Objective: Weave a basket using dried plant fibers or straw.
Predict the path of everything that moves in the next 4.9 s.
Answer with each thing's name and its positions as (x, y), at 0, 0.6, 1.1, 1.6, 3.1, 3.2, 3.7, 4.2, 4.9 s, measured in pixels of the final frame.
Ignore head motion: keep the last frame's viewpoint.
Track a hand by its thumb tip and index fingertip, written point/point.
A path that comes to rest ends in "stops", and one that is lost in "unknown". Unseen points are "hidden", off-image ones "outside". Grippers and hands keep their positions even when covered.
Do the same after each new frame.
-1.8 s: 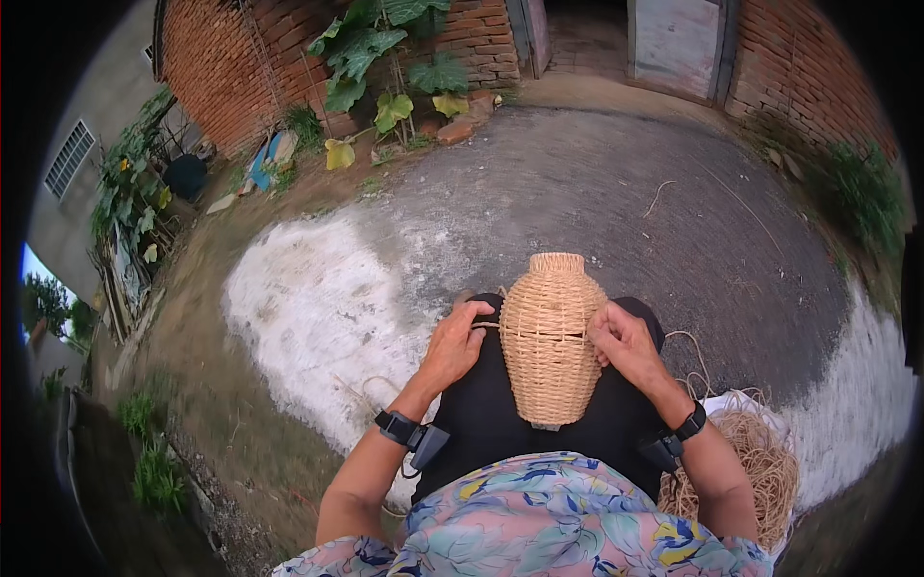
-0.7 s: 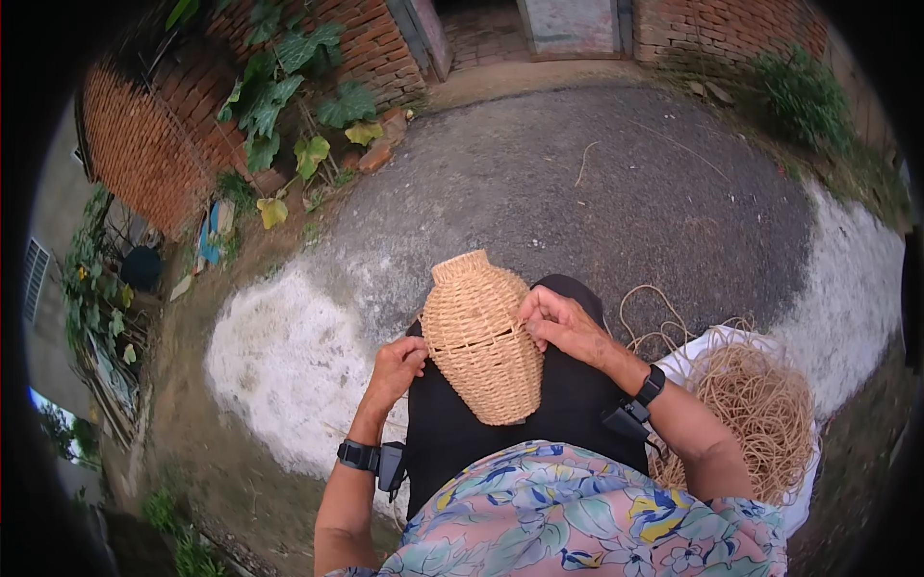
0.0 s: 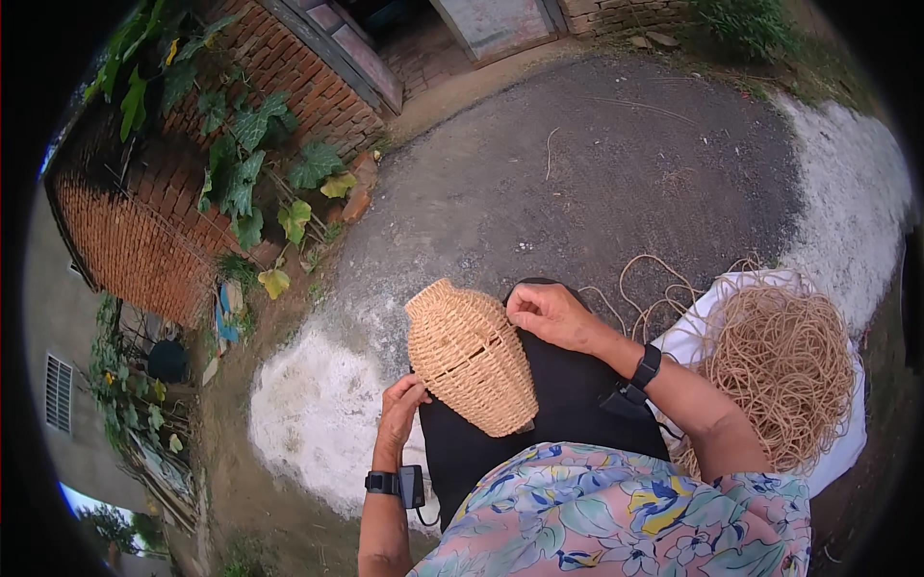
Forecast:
woven straw vase-shaped basket: (471, 358) (471, 362) (493, 367) (488, 370) (490, 366) (485, 368) (475, 370) (471, 374) (485, 367)
twisted straw weaving cord: (422, 384) (421, 387) (416, 371) (406, 383) (415, 372) (421, 373) (430, 397) (436, 429) (451, 441)
left hand: (421, 384)/(428, 383) (422, 385)/(428, 388) (465, 375)/(469, 378) (483, 386)/(479, 381) (447, 392)/(455, 391) (450, 392)/(455, 392) (465, 393)/(461, 397) (446, 397)/(445, 403) (444, 401)/(435, 393)
right hand: (514, 318)/(516, 318) (488, 326)/(486, 299) (489, 290)/(495, 285) (453, 304)/(473, 305) (462, 301)/(482, 298) (458, 305)/(477, 300) (453, 315)/(469, 306) (455, 318)/(469, 310) (474, 301)/(490, 300)

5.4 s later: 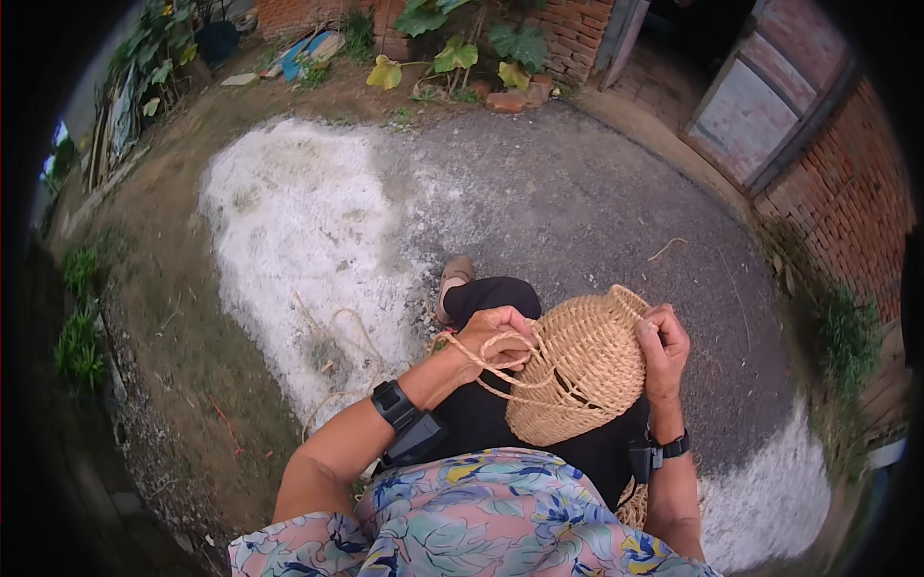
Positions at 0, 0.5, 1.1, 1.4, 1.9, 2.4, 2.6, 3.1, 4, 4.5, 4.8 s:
woven straw vase-shaped basket: (580, 365) (589, 371) (581, 367) (581, 360) (579, 349) (571, 342) (576, 347) (579, 347) (588, 360) stops
twisted straw weaving cord: (498, 371) (501, 391) (453, 388) (509, 324) (585, 367) (578, 337) (591, 339) (499, 311) (539, 354) (487, 311) (453, 320)
left hand: (530, 333)/(529, 333) (542, 350)/(533, 346) (443, 382)/(427, 391) (507, 321)/(521, 304) (529, 321)/(522, 314) (507, 309)/(509, 298) (539, 320)/(533, 313) (443, 295)/(442, 282) (530, 349)/(530, 340) (422, 278)/(418, 278) (321, 269)/(324, 254)
right hand: (637, 326)/(642, 334) (641, 316)/(648, 327) (620, 295)/(631, 316) (591, 375)/(599, 352) (686, 323)/(664, 327) (693, 455)/(697, 466) (675, 383)/(673, 376) (602, 267)/(599, 266) (611, 284)/(605, 280) stops

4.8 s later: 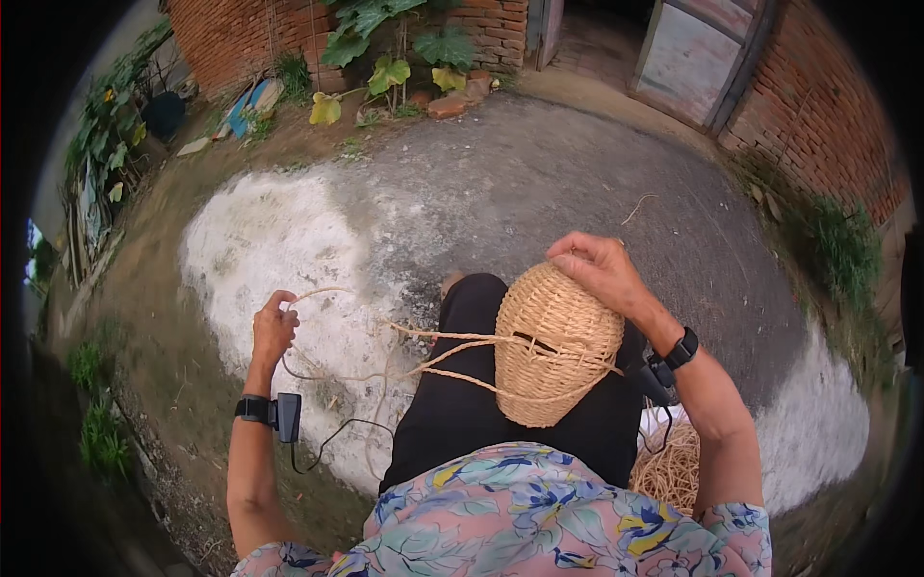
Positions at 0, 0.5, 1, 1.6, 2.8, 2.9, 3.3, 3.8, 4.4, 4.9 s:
woven straw vase-shaped basket: (556, 343) (555, 343) (549, 343) (558, 343) (574, 346) (576, 343) (586, 347) (580, 342) (562, 342) (556, 343)
twisted straw weaving cord: (426, 333) (461, 315) (486, 346) (457, 347) (393, 398) (406, 391) (479, 412) (494, 388) (495, 408) (486, 406)
left hand: (291, 317)/(291, 302) (418, 309)/(409, 312) (468, 341)/(469, 343) (430, 325)/(433, 315) (380, 424)/(385, 398) (436, 403)/(446, 390) (506, 382)/(521, 377) (524, 345)/(538, 342) (530, 361)/(519, 351) (527, 366)/(512, 351)
right hand: (551, 261)/(546, 259) (556, 261)/(552, 257) (551, 263)/(541, 252) (570, 271)/(561, 248) (636, 281)/(632, 255) (642, 285)/(639, 256) (665, 311)/(655, 270) (655, 305)/(649, 266) (616, 302)/(609, 274) (599, 301)/(593, 275)

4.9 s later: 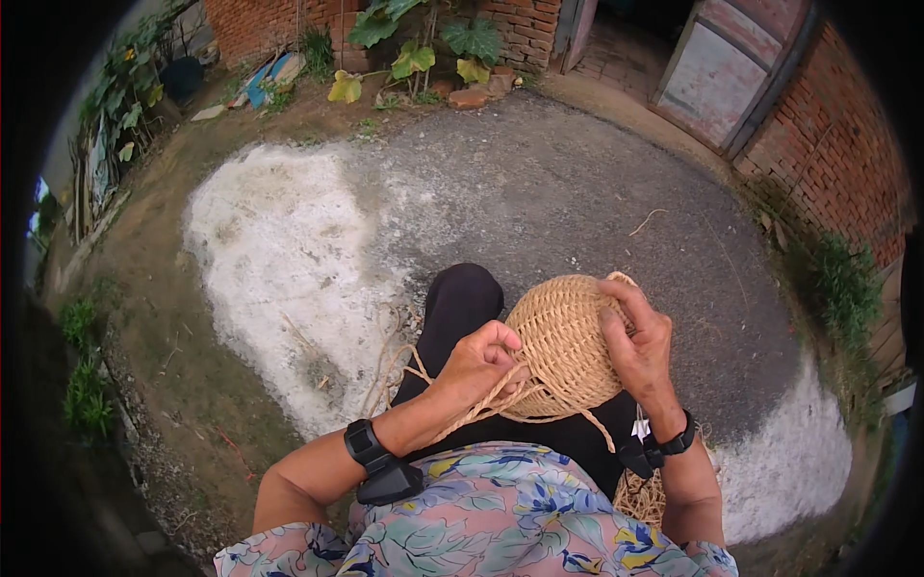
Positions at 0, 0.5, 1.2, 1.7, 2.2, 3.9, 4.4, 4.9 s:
twisted straw weaving cord: (484, 401) (496, 404) (535, 424) (492, 396) (498, 398) (501, 339) (480, 309) (460, 312)
left hand: (529, 366)/(516, 350) (512, 357)/(504, 349) (533, 370)/(527, 371) (482, 327)/(491, 326) (514, 341)/(514, 334) (486, 332)/(470, 331) (449, 303)/(443, 295) (403, 260)/(418, 257)
right hand: (608, 310)/(605, 285) (601, 311)/(596, 288) (593, 295)/(592, 272) (596, 294)/(592, 279) (596, 300)/(592, 288) (580, 273)/(575, 270) (574, 269)/(565, 269) (588, 281)/(580, 278)

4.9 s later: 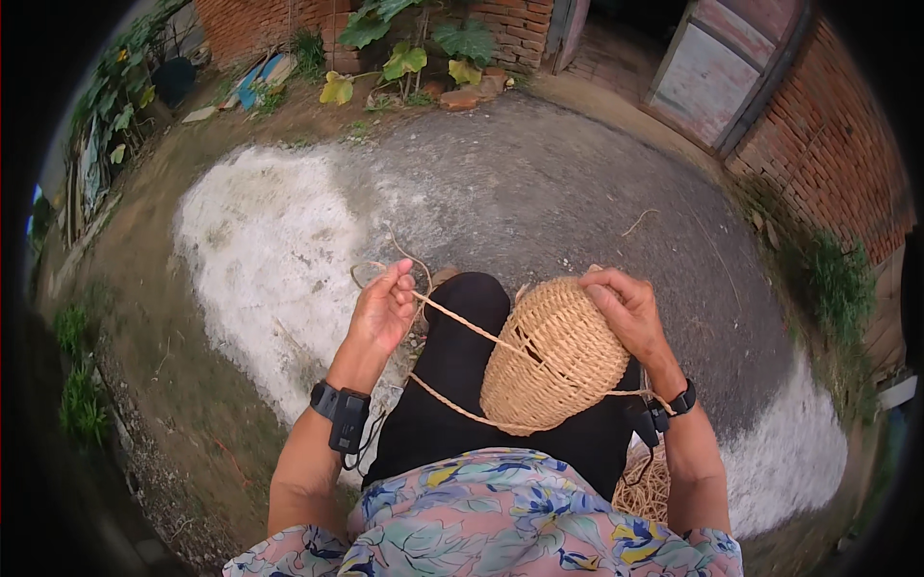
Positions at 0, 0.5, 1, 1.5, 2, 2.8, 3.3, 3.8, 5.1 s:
woven straw vase-shaped basket: (554, 355) (554, 348) (553, 339) (561, 330) (564, 325) (561, 334) (556, 340) (564, 336) (550, 348)
twisted straw weaving cord: (459, 320) (447, 362) (480, 356) (487, 354) (507, 308) (497, 313) (500, 322) (506, 328) (498, 361)
left hand: (401, 268)/(416, 265) (427, 287)/(449, 296) (512, 335)/(513, 336) (516, 340)/(505, 329) (513, 328)/(517, 316) (531, 354)/(516, 330) (529, 351)/(533, 334) (532, 359)/(526, 351) (472, 338)/(473, 332)
right hand: (589, 289)/(581, 286) (598, 293)/(590, 287) (603, 297)/(595, 290) (607, 303)/(598, 293) (609, 290)/(605, 259) (626, 325)/(620, 305) (624, 324)/(616, 308) (611, 308)/(601, 299) (606, 328)/(596, 319)

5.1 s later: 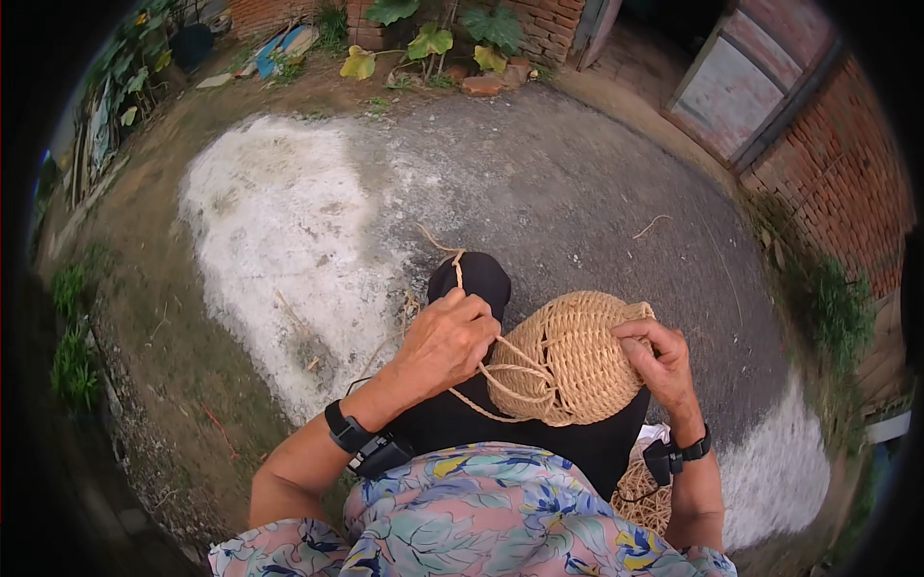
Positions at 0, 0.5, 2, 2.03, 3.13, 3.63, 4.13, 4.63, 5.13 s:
twisted straw weaving cord: (517, 366) (519, 370) (553, 415) (553, 415) (546, 387) (537, 393) (524, 406) (528, 402) (529, 373)
left hand: (492, 341)/(494, 335) (525, 325)/(532, 324) (540, 424)/(542, 420) (544, 419)/(545, 414) (546, 365)/(551, 353) (555, 366)/(546, 356) (545, 364)/(549, 355) (543, 372)/(540, 368) (505, 330)/(509, 323)
right hand: (627, 344)/(618, 333) (647, 359)/(638, 332) (559, 339)/(564, 332) (558, 337)/(563, 330) (646, 320)/(646, 310) (644, 331)/(642, 320) (643, 340)/(639, 331) stops

